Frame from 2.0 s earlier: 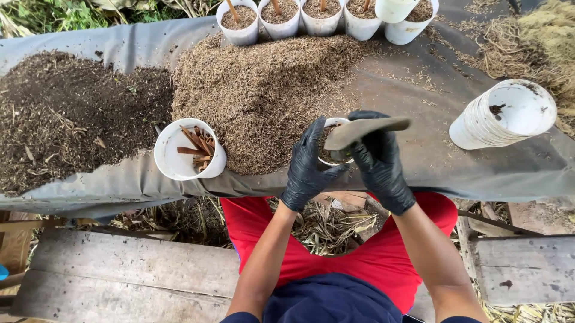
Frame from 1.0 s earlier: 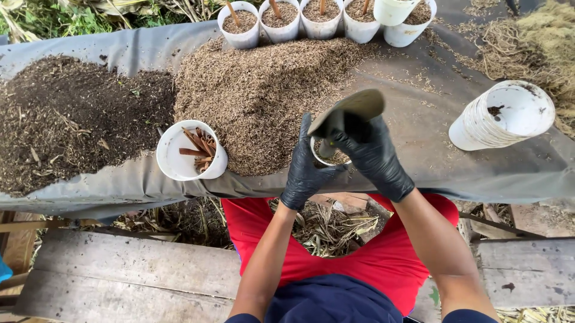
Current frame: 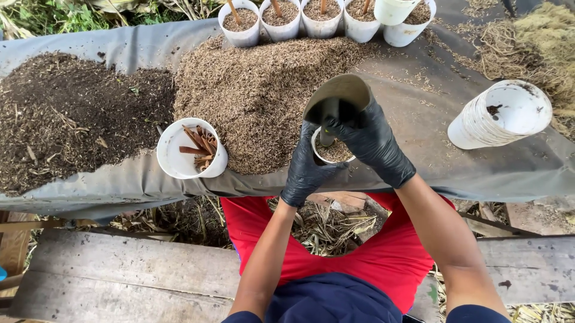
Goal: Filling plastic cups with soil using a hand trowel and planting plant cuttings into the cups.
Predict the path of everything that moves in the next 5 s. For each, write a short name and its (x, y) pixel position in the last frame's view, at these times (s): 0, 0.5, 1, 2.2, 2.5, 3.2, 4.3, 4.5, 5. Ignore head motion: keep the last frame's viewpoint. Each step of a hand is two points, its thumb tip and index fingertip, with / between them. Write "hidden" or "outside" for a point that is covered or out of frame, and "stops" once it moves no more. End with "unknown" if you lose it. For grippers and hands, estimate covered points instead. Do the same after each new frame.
hand trowel with grey and green handle: (334, 106) (346, 90) (354, 75) (392, 90) (398, 95) (369, 104) (372, 79) (373, 81) (395, 96)
right hand: (326, 120)/(339, 89) (330, 105)/(344, 73) (343, 85)/(355, 59) (369, 96)/(385, 78) (378, 103)/(393, 84) (352, 120)/(368, 93) (343, 97)/(358, 74) (357, 96)/(371, 74) (370, 111)/(386, 90)

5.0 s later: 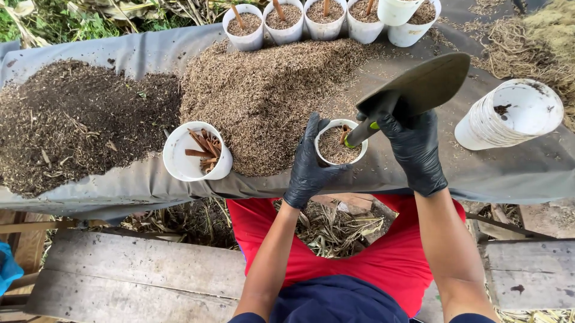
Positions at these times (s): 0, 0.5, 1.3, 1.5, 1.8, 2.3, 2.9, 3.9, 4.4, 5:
hand trowel with grey and green handle: (397, 97) (381, 112) (343, 117) (354, 115) (350, 121) (370, 122) (386, 125) (383, 84) (370, 74) (338, 90)
right hand: (372, 112)/(388, 91) (364, 126)/(377, 102) (336, 132)/(343, 111) (342, 133)/(351, 109) (343, 138)/(354, 108) (353, 141)/(366, 117) (363, 141)/(378, 121) (356, 102)/(369, 79) (339, 96)/(352, 79) (327, 107)/(336, 89)

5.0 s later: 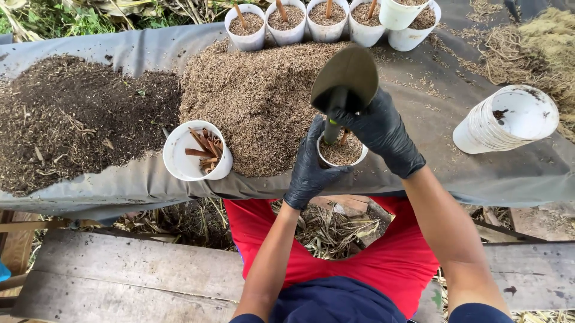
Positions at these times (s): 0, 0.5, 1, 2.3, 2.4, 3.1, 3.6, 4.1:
hand trowel with grey and green handle: (341, 92) (345, 105) (363, 120) (390, 113) (404, 116) (402, 112) (395, 102) (391, 99)
left hand: (357, 171)/(321, 116) (360, 173)/(329, 116) (354, 172)/(320, 118) (355, 172)/(325, 120) (354, 171)/(331, 123) (344, 177)/(343, 146) (342, 174)/(340, 143) (343, 169)/(339, 136)
right hand: (331, 109)/(340, 91) (335, 122)/(341, 106) (353, 139)/(360, 121) (378, 131)/(387, 116) (383, 132)/(393, 116) (387, 129)/(400, 106) (379, 123)/(393, 99) (377, 119)/(392, 90)

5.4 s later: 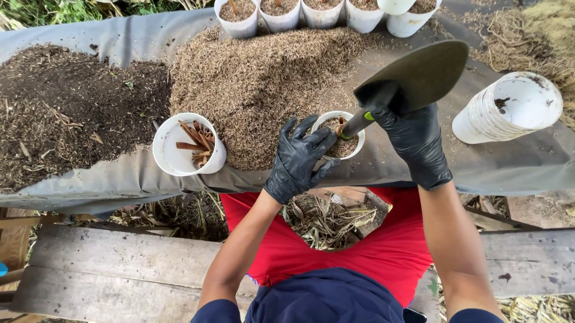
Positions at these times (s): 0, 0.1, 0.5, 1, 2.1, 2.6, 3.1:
hand trowel with grey and green handle: (395, 90) (393, 91) (401, 94) (399, 113) (397, 119) (399, 104) (393, 88)
left hand: (336, 164)/(338, 134) (336, 164)/(339, 135) (342, 169)/(341, 142) (334, 163)/(338, 145) (339, 164)/(341, 149) (338, 161)/(341, 140) (335, 164)/(339, 139)
right hand: (378, 107)/(391, 82) (376, 111)/(391, 85) (379, 116)/(394, 91) (378, 132)/(393, 109) (372, 133)/(390, 110) (374, 122)/(393, 96) (372, 100)/(379, 96)

